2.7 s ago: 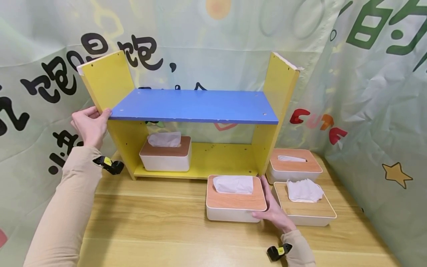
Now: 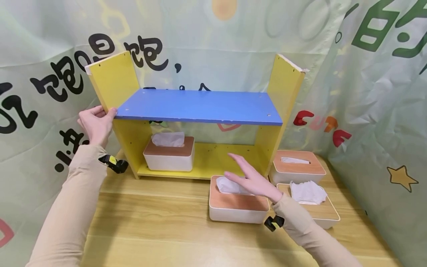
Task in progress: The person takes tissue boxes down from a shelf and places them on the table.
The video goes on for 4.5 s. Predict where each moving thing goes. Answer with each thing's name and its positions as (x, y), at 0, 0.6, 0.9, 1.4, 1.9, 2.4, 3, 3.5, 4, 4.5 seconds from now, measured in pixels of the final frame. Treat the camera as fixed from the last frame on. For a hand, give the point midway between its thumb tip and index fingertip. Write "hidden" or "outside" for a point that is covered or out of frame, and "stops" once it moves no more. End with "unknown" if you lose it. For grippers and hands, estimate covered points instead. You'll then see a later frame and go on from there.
right hand: (230, 164) (217, 154) (212, 151) (201, 148) (191, 147) stops

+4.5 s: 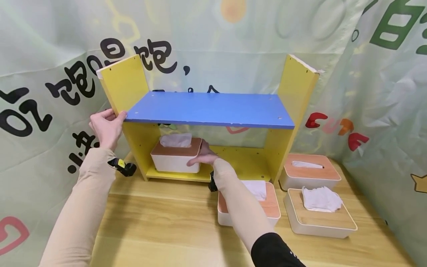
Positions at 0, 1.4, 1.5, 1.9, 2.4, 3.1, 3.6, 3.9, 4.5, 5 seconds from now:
white tissue box with wooden lid: (176, 156) (176, 155) (177, 155) (176, 152) (175, 151) (176, 153) (175, 157) (174, 161) (173, 170) (172, 176)
right hand: (198, 150) (195, 143) (195, 143) (196, 141) (197, 140) (199, 143) (200, 147) (199, 151) (199, 161) (197, 168)

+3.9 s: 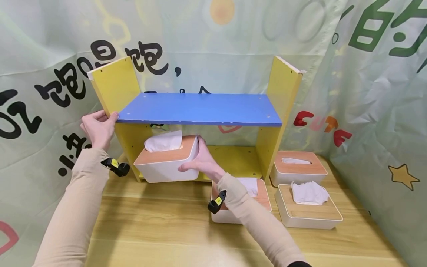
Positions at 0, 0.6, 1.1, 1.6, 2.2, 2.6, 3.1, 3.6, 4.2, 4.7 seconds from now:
white tissue box with wooden lid: (167, 160) (166, 168) (165, 175) (164, 183) (164, 190) (165, 193) stops
right hand: (192, 150) (191, 159) (189, 167) (186, 176) (184, 183) (184, 185) (185, 186) (190, 192) (190, 190) (192, 182)

